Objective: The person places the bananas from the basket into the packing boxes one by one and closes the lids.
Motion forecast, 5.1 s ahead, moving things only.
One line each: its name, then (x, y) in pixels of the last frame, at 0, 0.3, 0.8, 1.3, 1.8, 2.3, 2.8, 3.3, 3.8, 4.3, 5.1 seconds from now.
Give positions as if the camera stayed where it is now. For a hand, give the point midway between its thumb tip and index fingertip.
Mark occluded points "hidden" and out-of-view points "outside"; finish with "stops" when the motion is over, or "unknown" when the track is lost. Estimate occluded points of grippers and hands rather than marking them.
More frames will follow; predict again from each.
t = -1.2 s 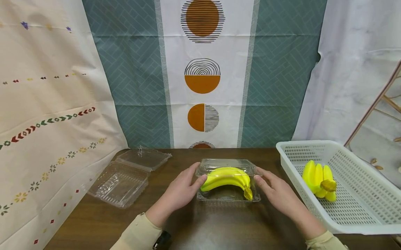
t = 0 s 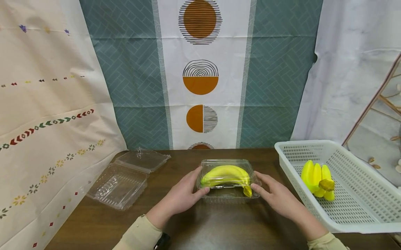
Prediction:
left hand: (203, 178) (203, 180) (204, 182) (200, 182) (198, 182) (197, 182) (196, 192) (194, 194) (195, 188) stops
right hand: (251, 178) (250, 181) (249, 184) (250, 184) (252, 185) (252, 191) (253, 196) (253, 196) (254, 190) stops

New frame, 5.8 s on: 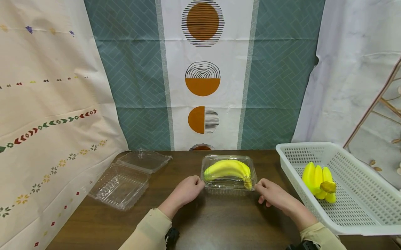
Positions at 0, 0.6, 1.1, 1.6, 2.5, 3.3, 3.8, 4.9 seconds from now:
clear plastic clamshell box: (229, 175) (229, 176) (229, 175) (229, 176) (229, 175) (228, 175) (230, 173) (237, 166)
yellow banana bunch: (229, 169) (229, 169) (229, 169) (229, 169) (230, 168) (230, 167) (232, 165) (240, 160)
left hand: (198, 188) (198, 187) (198, 183) (202, 174) (211, 181) (213, 184) (215, 183) unknown
right hand: (256, 190) (255, 189) (254, 180) (253, 178) (245, 185) (242, 189) (244, 186) (251, 177)

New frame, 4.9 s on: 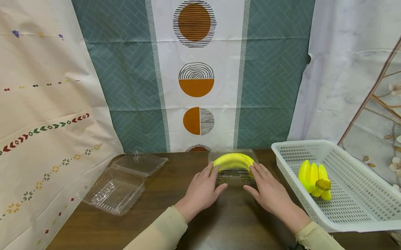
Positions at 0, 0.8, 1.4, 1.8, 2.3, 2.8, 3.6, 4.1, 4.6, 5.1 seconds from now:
clear plastic clamshell box: (233, 167) (238, 160) (240, 156) (242, 154) stops
yellow banana bunch: (234, 160) (238, 155) (241, 151) (242, 149) stops
right hand: (247, 177) (251, 169) (252, 164) (253, 160) (254, 158) (254, 158) (255, 159) (251, 161) (245, 162) (239, 164)

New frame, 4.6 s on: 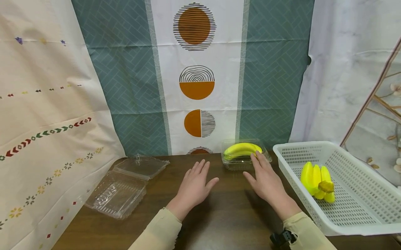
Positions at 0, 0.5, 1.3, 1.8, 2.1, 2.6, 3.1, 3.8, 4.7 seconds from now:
left hand: (212, 171) (200, 172) unknown
right hand: (247, 164) (241, 166) (229, 172) (217, 177) (206, 179) (190, 185) (177, 189) unknown

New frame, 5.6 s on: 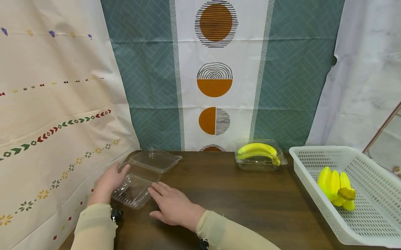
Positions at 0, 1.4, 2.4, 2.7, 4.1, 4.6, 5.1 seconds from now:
clear plastic clamshell box: (142, 178) (147, 180) (158, 181) (162, 181) (184, 180) (193, 180) (201, 179)
left hand: (121, 163) (125, 166) (135, 168) (138, 169) (157, 178) (165, 181) (173, 180)
right hand: (147, 203) (151, 202) (165, 201) (172, 200) (201, 192) (212, 188) (219, 186)

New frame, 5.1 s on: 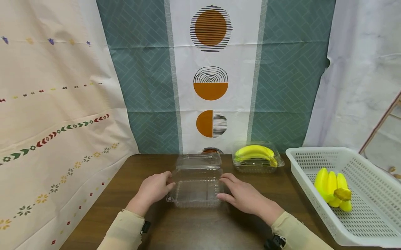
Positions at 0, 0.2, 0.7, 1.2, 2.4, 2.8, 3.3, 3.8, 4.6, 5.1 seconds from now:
left hand: (170, 183) (173, 181) (179, 180) (184, 186) (184, 187) unknown
right hand: (216, 189) (219, 188) (223, 186) (225, 186) (236, 177) (245, 175) (259, 173) (274, 169) (302, 167) (315, 169)

